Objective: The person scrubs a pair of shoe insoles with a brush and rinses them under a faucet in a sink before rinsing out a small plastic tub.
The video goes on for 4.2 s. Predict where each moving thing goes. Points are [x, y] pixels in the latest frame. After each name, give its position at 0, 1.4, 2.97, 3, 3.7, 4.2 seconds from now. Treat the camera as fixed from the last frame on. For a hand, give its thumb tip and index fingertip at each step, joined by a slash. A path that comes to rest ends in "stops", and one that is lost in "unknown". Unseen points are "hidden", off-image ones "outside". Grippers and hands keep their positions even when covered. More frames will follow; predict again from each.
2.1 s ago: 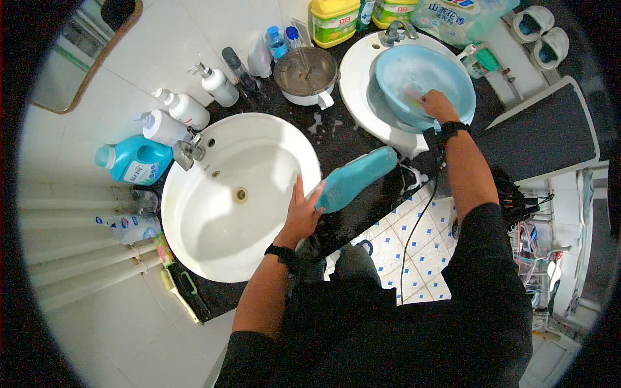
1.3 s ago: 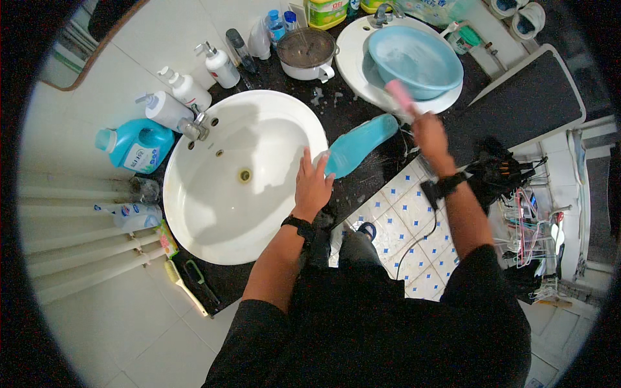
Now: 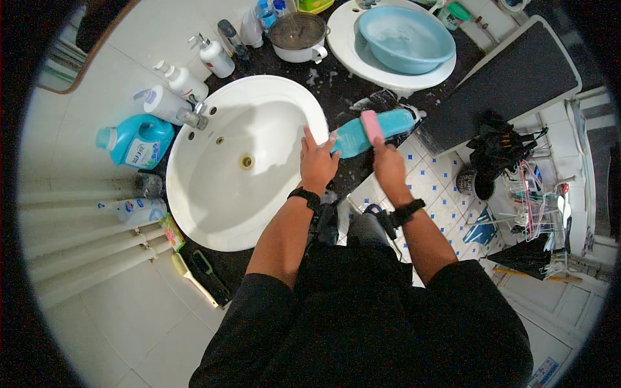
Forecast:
pink scrub brush with yellow bristles: [376, 139] [375, 147] [398, 136] [402, 132] [358, 153] [361, 152]
right hand: [378, 149]/[378, 146] [377, 157]/[377, 157] [392, 146]/[391, 146] [402, 137]/[400, 138] [363, 158]/[362, 158] [366, 162]/[365, 157]

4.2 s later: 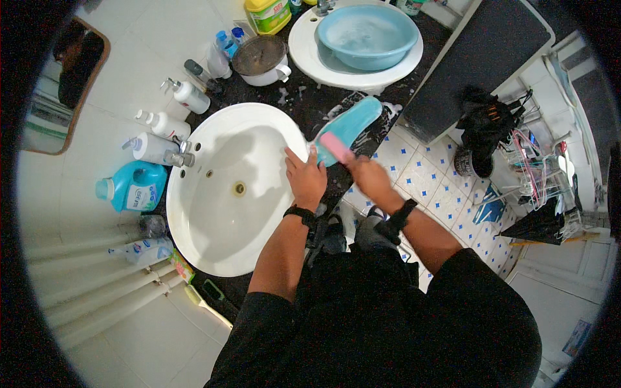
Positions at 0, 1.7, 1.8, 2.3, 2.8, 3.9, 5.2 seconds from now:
pink scrub brush with yellow bristles: [346, 157] [358, 142] [332, 166] [361, 143] [368, 137] [372, 127] [379, 128]
left hand: [321, 164]/[312, 147] [324, 180]/[320, 163] [324, 179]/[318, 164] [335, 171]/[326, 155] [331, 171]/[327, 159] [332, 174]/[327, 158] [339, 173]/[331, 156]
right hand: [352, 166]/[351, 161] [359, 158]/[356, 150] [345, 173]/[340, 163] [368, 151]/[367, 146] [373, 152]/[370, 143] [372, 137]/[375, 135] [379, 136]/[379, 134]

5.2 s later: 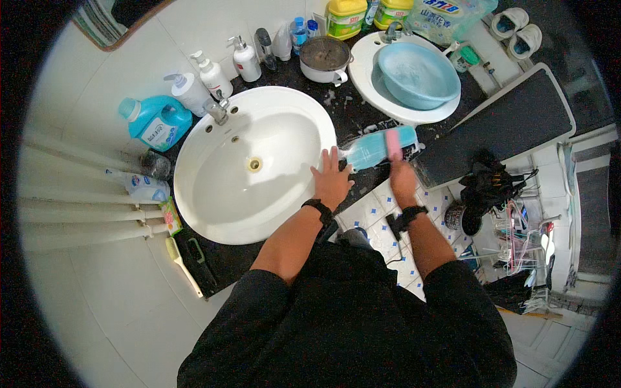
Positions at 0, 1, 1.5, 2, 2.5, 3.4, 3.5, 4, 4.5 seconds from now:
teal and black shoe insole: [377, 147] [377, 147] [377, 147] [377, 147] [377, 147] [385, 134] [390, 133] [324, 139] [253, 157]
pink scrub brush with yellow bristles: [396, 156] [363, 167] [392, 148] [410, 143] [405, 156] [401, 160] [406, 162] [356, 140] [284, 146]
left hand: [351, 183]/[348, 166] [344, 184]/[342, 172] [343, 183]/[340, 173] [343, 181]/[342, 170] [345, 176]/[347, 170] [363, 149]/[362, 146] [364, 144]/[363, 141] [312, 148]/[316, 148] [246, 139]/[256, 138]
right hand: [394, 163]/[393, 161] [373, 181]/[365, 165] [394, 156]/[394, 154] [410, 149]/[410, 147] [401, 163]/[401, 160] [402, 167]/[402, 160] [404, 163]/[405, 156] [344, 138]/[350, 133] [277, 146]/[277, 152]

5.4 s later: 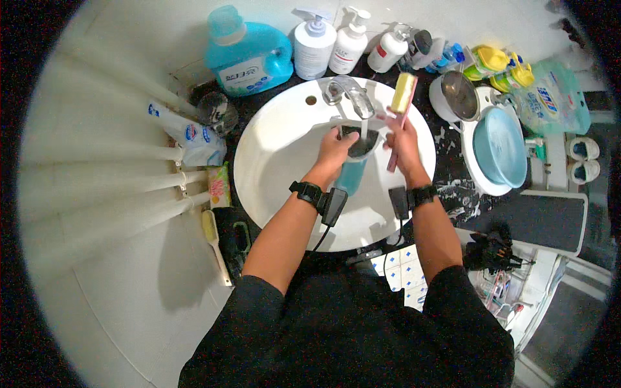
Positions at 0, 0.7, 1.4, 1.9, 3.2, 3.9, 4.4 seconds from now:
teal and black shoe insole: [355, 157] [365, 159] [344, 168] [343, 169] [332, 163] [360, 165] [377, 173]
pink scrub brush with yellow bristles: [401, 118] [385, 142] [365, 155] [360, 159] [366, 156] [389, 100] [389, 100]
left hand: [356, 134]/[355, 133] [359, 127]/[357, 128] [330, 135]/[328, 130] [326, 131]/[326, 128] [317, 130]/[325, 130] [339, 129]/[354, 131] [352, 129]/[357, 130]
right hand: [390, 117]/[389, 110] [365, 144]/[367, 142] [367, 150]/[353, 155] [367, 148]/[351, 156] [365, 148]/[358, 151] [383, 119]/[389, 99] [371, 176]/[370, 168]

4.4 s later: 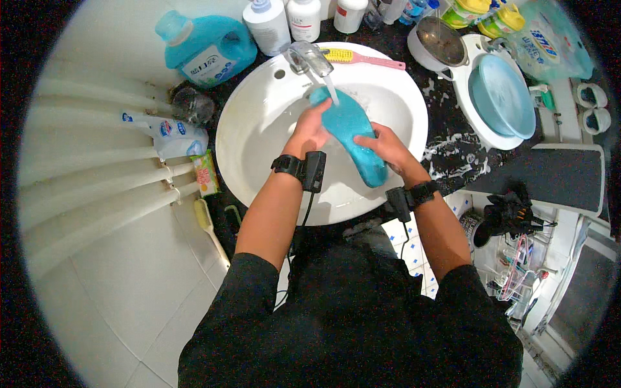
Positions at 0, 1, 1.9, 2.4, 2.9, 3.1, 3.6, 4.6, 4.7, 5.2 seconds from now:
teal and black shoe insole: [350, 133] [334, 118] [328, 119] [335, 122] [340, 100] [346, 100] [339, 100] [337, 124] [333, 126] [334, 117]
left hand: [327, 96]/[336, 96] [331, 125]/[332, 116] [335, 106]/[337, 110] [336, 104]/[343, 113] [303, 96]/[323, 108] [288, 98]/[303, 101] [298, 95]/[310, 94] [320, 92]/[335, 104] [328, 95]/[335, 108] [332, 82]/[331, 89]
right hand: [356, 141]/[356, 133] [338, 114]/[336, 108] [329, 130]/[328, 110] [331, 95]/[323, 107] [335, 90]/[337, 97] [342, 91]/[348, 91] [337, 90]/[341, 88] [325, 91]/[320, 97] [325, 93]/[318, 94] [333, 82]/[325, 84]

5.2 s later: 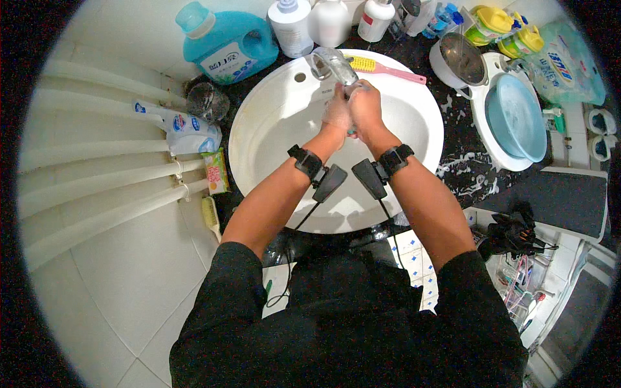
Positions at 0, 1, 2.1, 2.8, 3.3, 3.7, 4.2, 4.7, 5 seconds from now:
teal and black shoe insole: [351, 126] hidden [367, 112] [369, 116] [360, 122] [366, 120] [368, 120] [369, 122] [356, 131]
left hand: [353, 90]/[350, 97] [339, 90]/[354, 103] [345, 103]/[350, 108] [353, 104]/[358, 104] [351, 105]/[359, 110] [352, 104]/[363, 109] [355, 107]/[365, 110] [354, 98]/[366, 110] [356, 110]/[359, 107]
right hand: [354, 90]/[345, 92] [339, 92]/[340, 93] [367, 104]/[362, 105] [361, 116]/[372, 113] [356, 125]/[370, 115] [361, 118]/[373, 113] [369, 118]/[377, 117] [367, 130]/[376, 116] [376, 154]/[369, 126]

